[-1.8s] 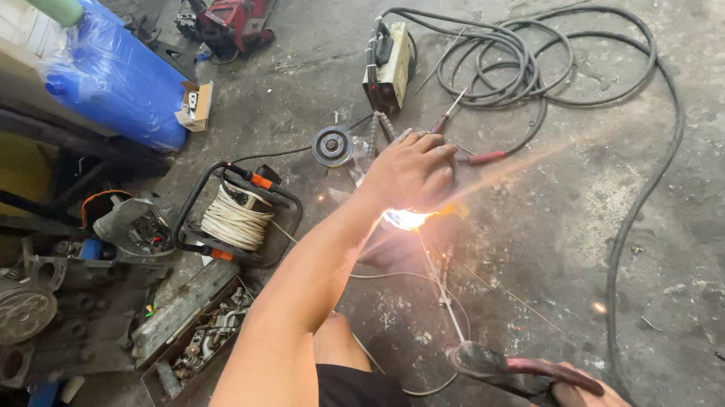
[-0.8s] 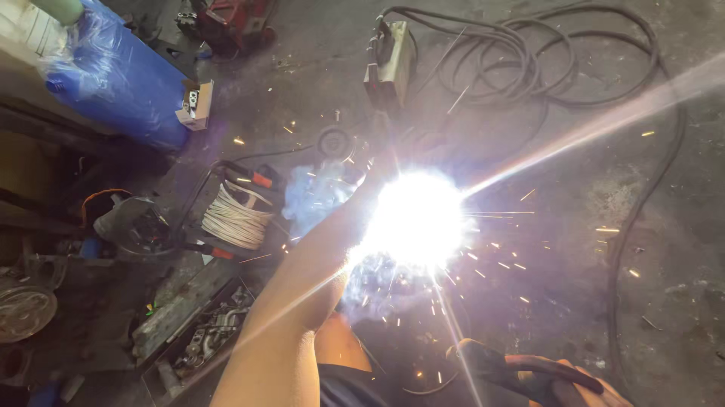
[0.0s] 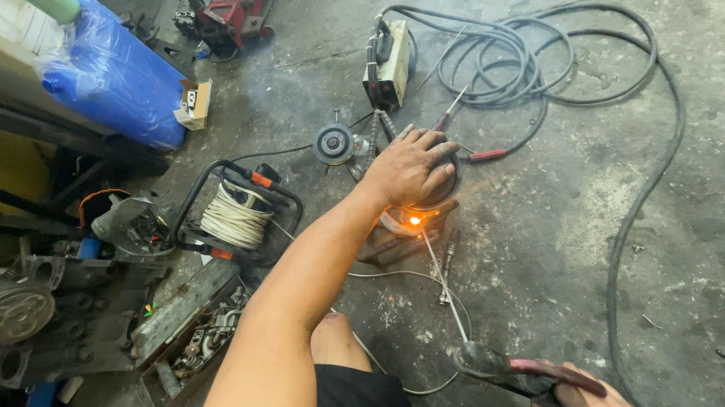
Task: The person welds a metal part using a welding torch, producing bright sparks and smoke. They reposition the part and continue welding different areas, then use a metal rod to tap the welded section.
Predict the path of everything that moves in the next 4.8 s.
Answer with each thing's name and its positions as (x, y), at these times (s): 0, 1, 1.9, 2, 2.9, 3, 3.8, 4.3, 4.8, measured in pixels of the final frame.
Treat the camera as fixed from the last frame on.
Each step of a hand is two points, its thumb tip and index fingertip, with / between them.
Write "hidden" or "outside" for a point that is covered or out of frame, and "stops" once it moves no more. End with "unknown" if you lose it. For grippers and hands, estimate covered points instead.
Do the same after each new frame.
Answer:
right hand: (534, 399)/(563, 402) (555, 371)/(530, 364) (539, 390)/(547, 392) (537, 391)/(554, 398) (532, 391)/(552, 398) (539, 394)/(552, 399) (553, 390)/(526, 369) (555, 384)/(535, 370) (541, 382)/(532, 368)

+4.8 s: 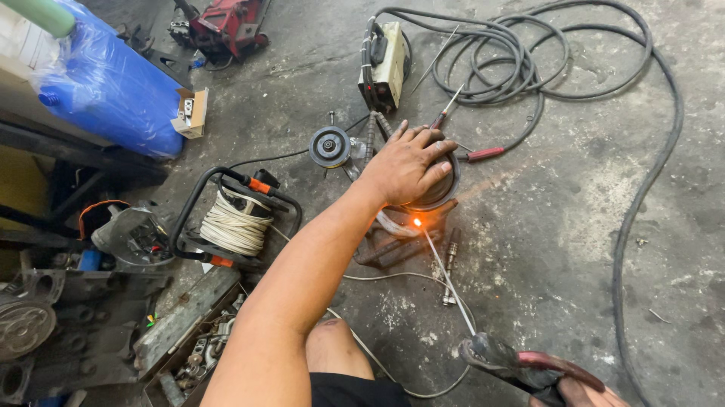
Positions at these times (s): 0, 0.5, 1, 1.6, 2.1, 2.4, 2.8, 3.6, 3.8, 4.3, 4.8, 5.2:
black and red welding electrode holder with rod: (518, 367) (514, 367) (514, 366) (525, 376) (587, 329) (602, 318) (552, 355) (515, 328) (517, 333) (511, 326) (512, 328) (507, 324)
left hand: (449, 167)/(454, 143) (441, 179)/(450, 150) (447, 188)/(461, 153) (446, 168)/(454, 143) (440, 163)/(446, 139) (439, 150)/(438, 120) (422, 131)/(412, 104) (422, 132)/(415, 105) (422, 132)/(415, 105) (424, 131)/(416, 105) (422, 131)/(414, 104) (413, 140)/(407, 113)
right hand: (550, 381)/(541, 367) (551, 378)/(536, 359) (550, 383)/(535, 360) (569, 372)/(539, 365) (569, 354)/(583, 319) (568, 320)/(590, 284) (496, 321)/(513, 296) (471, 311)/(489, 284) (472, 312)/(496, 282) (469, 313)/(490, 285) (469, 314)/(485, 287) (467, 314)/(484, 287)

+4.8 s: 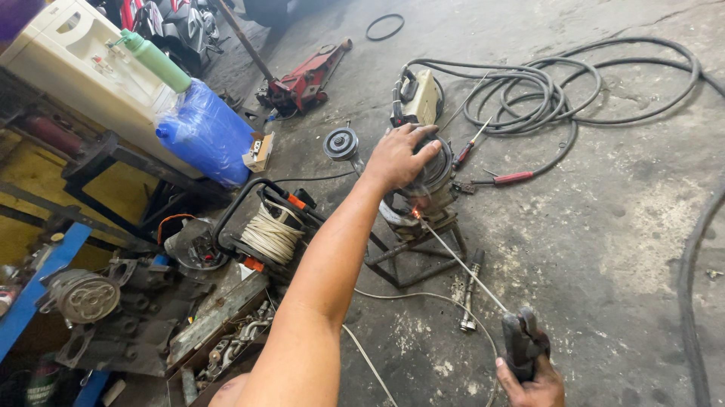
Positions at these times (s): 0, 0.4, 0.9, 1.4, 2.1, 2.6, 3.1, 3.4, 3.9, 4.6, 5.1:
black and red welding electrode holder with rod: (522, 341) (520, 340) (517, 338) (579, 366) (636, 375) (621, 356) stops
T-shaped metal rod chipping hammer: hidden hidden hidden hidden outside outside outside (644, 297) (552, 249) (460, 266) (459, 261)
left hand: (438, 146)/(433, 125) (427, 152)/(426, 132) (424, 149)/(425, 130) (435, 145)/(433, 128) (413, 156)/(405, 132) (418, 158)/(407, 134) (464, 160)/(446, 139) (489, 162)/(474, 142) (483, 151)/(471, 143) (459, 142)/(441, 133) (457, 141)/(443, 134)
right hand: (500, 358)/(521, 329) (499, 358)/(520, 329) (495, 361)/(507, 325) (519, 349)/(532, 341) (571, 344)/(575, 393) outside outside (711, 338)/outside (555, 297)/(540, 310) (471, 305)/(470, 327) (476, 305)/(476, 332)

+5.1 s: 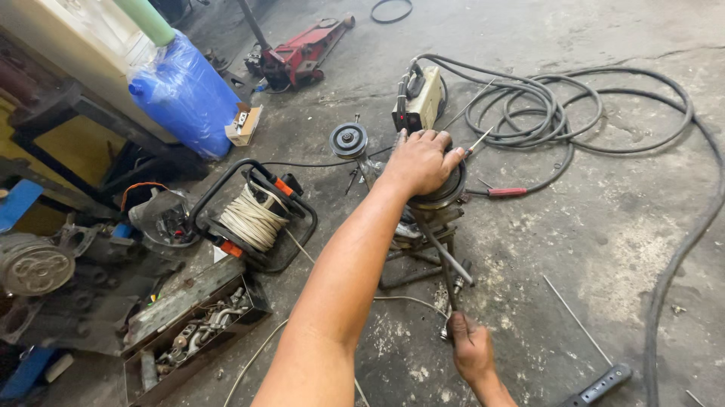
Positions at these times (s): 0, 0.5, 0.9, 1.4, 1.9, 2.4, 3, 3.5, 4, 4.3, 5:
T-shaped metal rod chipping hammer: (446, 271) (451, 273) (445, 272) (457, 278) (448, 265) (462, 275) (460, 282) (450, 273) (453, 269) (449, 257) (452, 262)

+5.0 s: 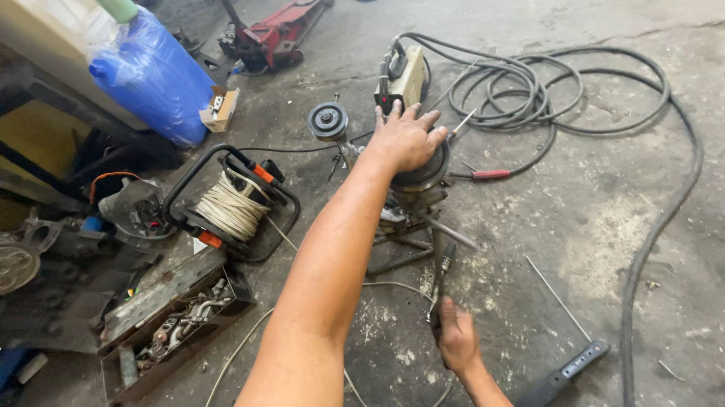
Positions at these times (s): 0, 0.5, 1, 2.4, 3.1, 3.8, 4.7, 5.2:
black and red welding electrode holder with rod: (579, 363) (579, 363) (579, 363) (579, 363) (579, 363) (579, 363) (588, 345) (553, 339)
T-shaped metal rod chipping hammer: (437, 246) (467, 238) (481, 272) (440, 277) (446, 251) (527, 265) (670, 293) (670, 293)
left hand: (444, 131)/(437, 109) (443, 141)/(433, 127) (435, 155)/(430, 135) (437, 144)/(433, 129) (438, 140)/(434, 125) (441, 143)/(437, 130) (437, 138)/(432, 127) (431, 147)/(418, 115)
right hand: (448, 298)/(438, 328) (486, 294)/(476, 313) (504, 313)/(503, 328) (462, 314)/(454, 316) (463, 296)/(461, 300) (535, 310)/(534, 308) (550, 331)/(566, 340) (635, 304)/(660, 294)

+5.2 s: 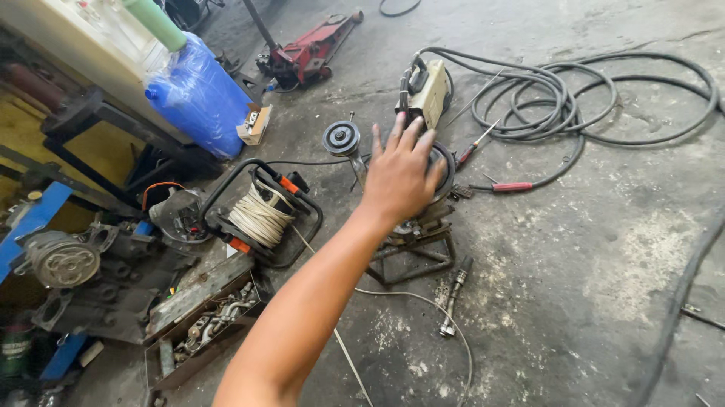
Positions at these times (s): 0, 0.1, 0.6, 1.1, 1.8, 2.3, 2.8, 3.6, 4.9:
black and red welding electrode holder with rod: (581, 362) (573, 360) (522, 353) (514, 337) (515, 334) (513, 340) (509, 325) (509, 321) (512, 333)
left hand: (443, 162)/(431, 131) (430, 207)/(419, 171) (507, 402)/(500, 359) (502, 381)/(504, 349) (511, 390)/(515, 350) (508, 391)/(509, 354) (504, 370)/(505, 344) (505, 361)/(507, 342) (506, 368)/(508, 348)
right hand: (671, 330)/(703, 321) (660, 334)/(696, 319) (504, 380)/(535, 347) (506, 383)/(533, 348) (543, 366)/(523, 364) (517, 385)/(540, 354) (517, 382)/(534, 335) (524, 382)/(542, 328) (522, 385)/(545, 335)

